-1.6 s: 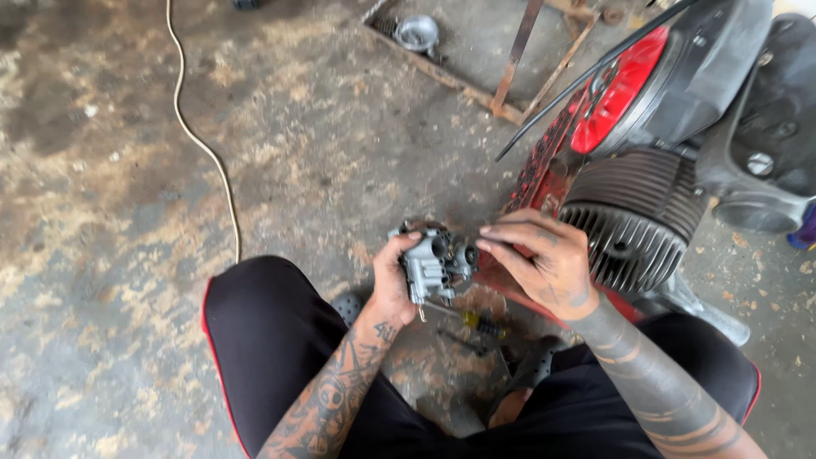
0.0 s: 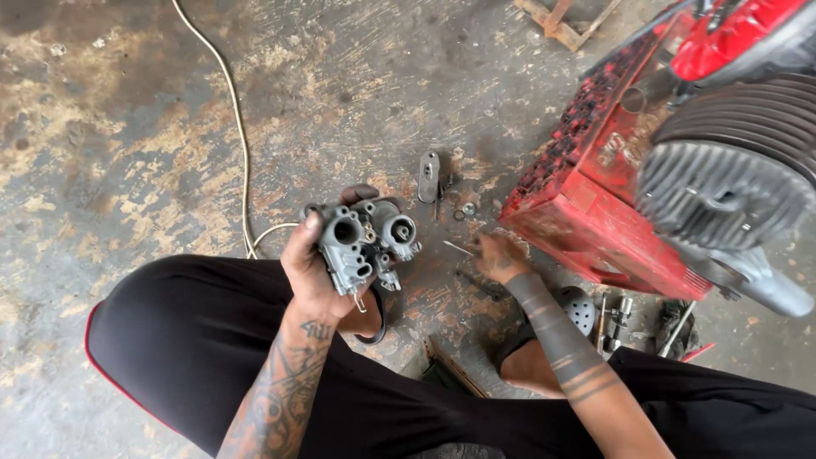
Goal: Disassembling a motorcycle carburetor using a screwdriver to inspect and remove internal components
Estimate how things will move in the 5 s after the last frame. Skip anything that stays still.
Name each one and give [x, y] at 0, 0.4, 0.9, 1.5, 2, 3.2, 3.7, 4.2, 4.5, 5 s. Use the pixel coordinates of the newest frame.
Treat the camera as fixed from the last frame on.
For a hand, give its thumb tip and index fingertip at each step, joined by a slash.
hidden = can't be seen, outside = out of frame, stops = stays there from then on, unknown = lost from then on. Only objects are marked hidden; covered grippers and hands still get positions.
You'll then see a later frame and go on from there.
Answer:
grey carburetor body: [357, 247] [370, 244] [409, 244] [402, 249] [409, 249] [407, 250] [405, 250] [408, 251] [400, 252] [353, 233]
grey metal float chamber cover: [399, 232] [413, 223] [459, 226] [447, 233] [455, 238] [455, 238] [452, 238] [455, 240] [442, 238] [384, 220]
screwdriver with yellow and black handle: [469, 252] [487, 264] [478, 274] [457, 244] [471, 249] [491, 260] [488, 258] [478, 267] stops
left hand: [314, 221]/[372, 189] [331, 218]/[377, 192] [411, 231]/[424, 199] [403, 231]/[412, 204] [416, 242]/[421, 204] [412, 245]/[416, 203] [408, 244]/[413, 204] [414, 246]/[417, 205] [404, 243]/[406, 202] [337, 214]/[350, 206]
right hand: [474, 250]/[478, 232] [490, 281]/[501, 260] [498, 241]/[463, 258] [468, 245]/[472, 251] [478, 255]/[480, 254] [477, 260]/[480, 253] [474, 260]/[475, 250] [474, 263]/[476, 252] [488, 232]/[483, 215] [450, 227]/[457, 224]

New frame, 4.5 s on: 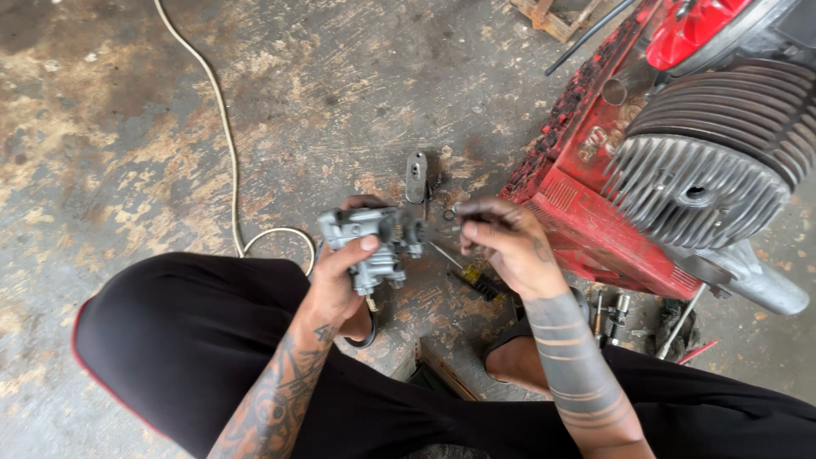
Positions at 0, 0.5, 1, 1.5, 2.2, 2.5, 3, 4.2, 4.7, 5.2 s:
grey carburetor body: [371, 249] [324, 235] [311, 242] [338, 251] [365, 273] [367, 276] [371, 249] [400, 264] [371, 238] [371, 238]
grey metal float chamber cover: [413, 235] [358, 218] [345, 229] [376, 238] [427, 263] [478, 247] [475, 238] [455, 220] [463, 228] [415, 198]
white plastic float: hidden hidden hidden hidden [397, 261] [435, 250] [434, 244] [427, 224] [453, 203] [405, 174]
left hand: [373, 240]/[379, 199] [309, 212]/[325, 204] [278, 230]/[320, 200] [305, 232]/[342, 206] [335, 255]/[378, 223] [323, 244]/[387, 227] [342, 223]/[376, 215] [397, 253]/[379, 255] [432, 231]/[435, 209] [387, 193]/[392, 181]
right hand: [465, 227]/[460, 211] [442, 223]/[449, 220] [444, 220]/[444, 211] [391, 248]/[389, 203] [432, 281]/[436, 249] [500, 259]/[490, 231] [492, 244]/[479, 217] [465, 215]/[458, 206] [480, 230]/[473, 223] [407, 220]/[443, 197]

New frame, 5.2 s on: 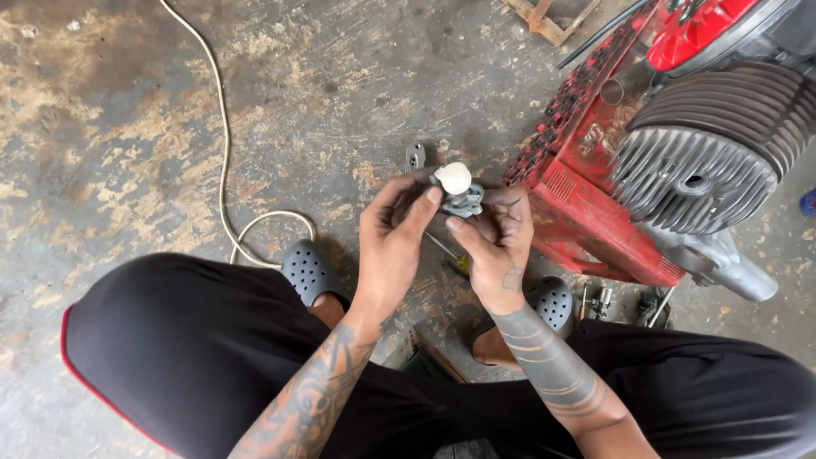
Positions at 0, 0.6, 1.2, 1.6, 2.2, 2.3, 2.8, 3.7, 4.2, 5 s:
grey metal float chamber cover: [462, 199] [371, 189] [322, 206] [324, 207] [312, 199] [312, 201] [312, 200] [322, 207] [332, 194] [454, 196]
white plastic float: [454, 177] [356, 165] [303, 195] [305, 197] [294, 190] [294, 191] [295, 191] [305, 197] [320, 185] [443, 180]
metal screw with spring: hidden hidden [419, 129] [419, 129] [419, 129] [419, 129] [419, 129] [430, 135] [422, 129] [518, 165]
left hand: [441, 193]/[443, 183] [359, 168]/[370, 160] [294, 186]/[321, 178] [295, 189]/[322, 180] [282, 188]/[309, 174] [281, 189]/[308, 173] [286, 184]/[309, 174] [293, 191]/[320, 182] [309, 177]/[331, 171] [414, 147]/[460, 156]
right hand: [451, 218]/[483, 198] [472, 205]/[473, 200] [443, 194]/[444, 190] [434, 196]/[440, 195] [399, 204]/[401, 199] [386, 211]/[393, 201] [401, 211]/[411, 212] [441, 175]/[434, 165] [435, 167]/[437, 162] [517, 200]/[521, 174]

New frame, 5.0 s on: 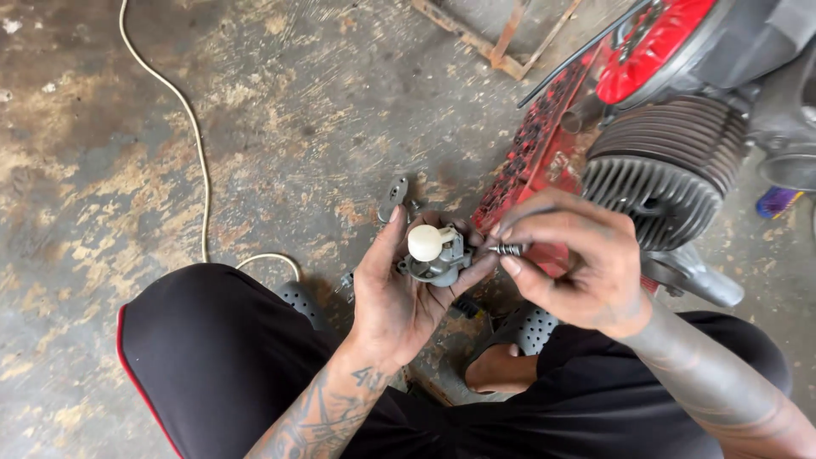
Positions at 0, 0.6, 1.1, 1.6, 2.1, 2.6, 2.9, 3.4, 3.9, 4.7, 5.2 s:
grey metal float chamber cover: [439, 259] [470, 290] [490, 292] [495, 292] [496, 295] [500, 296] [501, 295] [503, 294] [500, 294] [449, 260] [333, 238]
white plastic float: [426, 242] [459, 279] [494, 328] [499, 330] [498, 330] [499, 331] [499, 330] [499, 332] [494, 330] [451, 271] [316, 227]
metal screw with spring: [506, 249] [579, 305] [594, 285] [585, 280] [561, 280] [559, 282] [559, 280] [557, 279] [555, 282] [558, 208] [453, 237]
left hand: [395, 210]/[443, 218] [452, 264]/[479, 250] [487, 286]/[505, 269] [498, 293]/[497, 282] [482, 303]/[490, 292] [478, 303]/[491, 292] [476, 302]/[490, 293] [474, 303]/[490, 292] [472, 298]/[485, 289] [439, 242]/[462, 220] [316, 227]/[329, 205]
right hand: [504, 262]/[506, 237] [533, 298]/[540, 268] [545, 304]/[541, 274] [541, 304]/[531, 278] [538, 300]/[525, 279] [544, 303]/[530, 287] [545, 303]/[529, 284] [545, 302]/[530, 284] [550, 306]/[518, 287] [529, 230]/[525, 204] [439, 257]/[441, 259]

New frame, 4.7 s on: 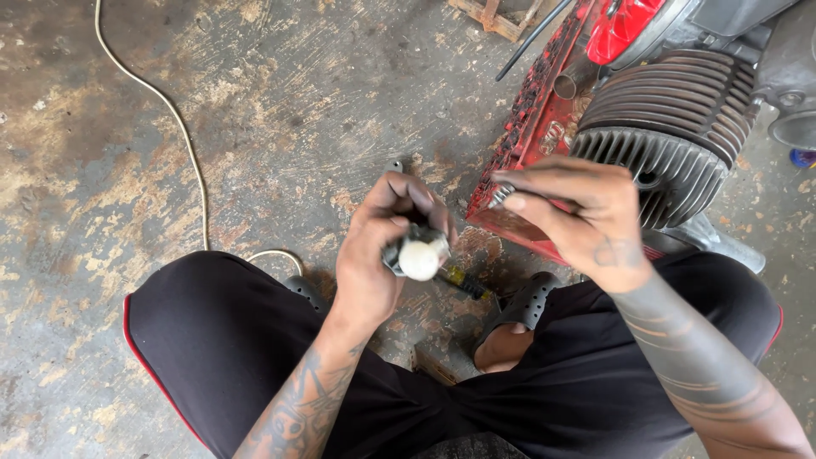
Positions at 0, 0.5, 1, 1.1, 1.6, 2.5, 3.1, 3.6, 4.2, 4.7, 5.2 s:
grey metal float chamber cover: [416, 249] [309, 231] [265, 258] [271, 254] [326, 245] [335, 253] [337, 261] [319, 251] [311, 246] [311, 258] [340, 252]
white plastic float: [418, 260] [296, 204] [248, 229] [252, 224] [266, 226] [275, 254] [261, 249] [249, 250] [250, 231] [291, 221] [308, 215]
metal screw with spring: [501, 195] [447, 229] hidden hidden hidden hidden hidden hidden hidden hidden hidden
thin metal float pin: hidden hidden hidden hidden [342, 224] [352, 234] [357, 233] [362, 242] [411, 220] [426, 214] hidden
left hand: [405, 230]/[425, 206] [290, 221]/[300, 198] [247, 251]/[256, 225] [252, 248]/[263, 221] [311, 234]/[315, 206] [322, 240]/[324, 217] [342, 230]/[354, 223] [340, 235]/[349, 230] [306, 219]/[326, 215] [301, 233]/[320, 231] [333, 227]/[351, 230]
right hand: [504, 207]/[497, 180] [438, 233]/[442, 234] [426, 209]/[433, 214] [422, 205]/[427, 206] [364, 236]/[368, 221] [355, 229]/[368, 236] [358, 230]/[367, 237] [366, 247]/[372, 240] [396, 223]/[402, 236] [436, 217]/[437, 222] [416, 175]/[415, 178]

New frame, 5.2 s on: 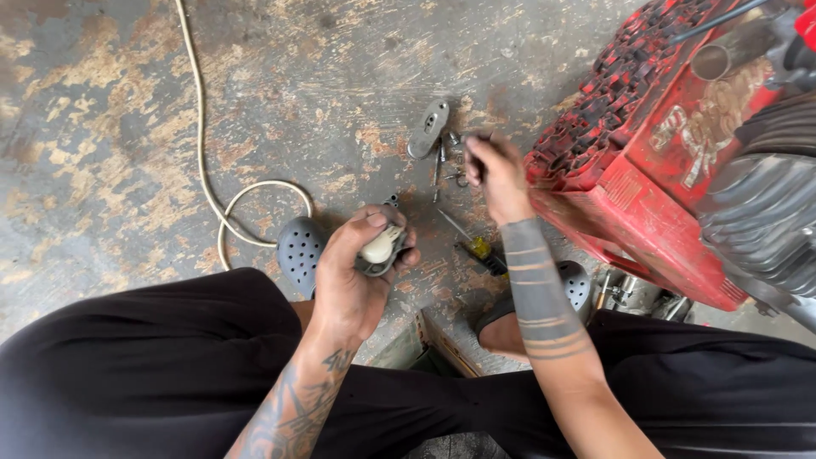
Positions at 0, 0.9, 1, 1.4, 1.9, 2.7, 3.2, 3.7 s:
grey metal float chamber cover: [381, 251] [387, 254] [388, 252] [385, 253] [355, 255] [368, 246] [367, 239] [394, 230]
white plastic float: [377, 247] [392, 238] [401, 228] [434, 179] [470, 154] [467, 158] [470, 129] [470, 129]
left hand: [377, 217]/[397, 222] [376, 205]/[393, 219] [375, 205]/[394, 223] [374, 210]/[397, 228] [343, 221]/[363, 235] [354, 214]/[377, 226] [355, 207]/[376, 218] [369, 226]/[402, 193]
right hand: [471, 142]/[468, 145] [399, 257]/[395, 219] [414, 248]/[403, 215] [450, 185]/[428, 180] [464, 160]/[473, 156] [461, 159]/[474, 159] [475, 154]/[479, 152] [441, 216]/[428, 187]

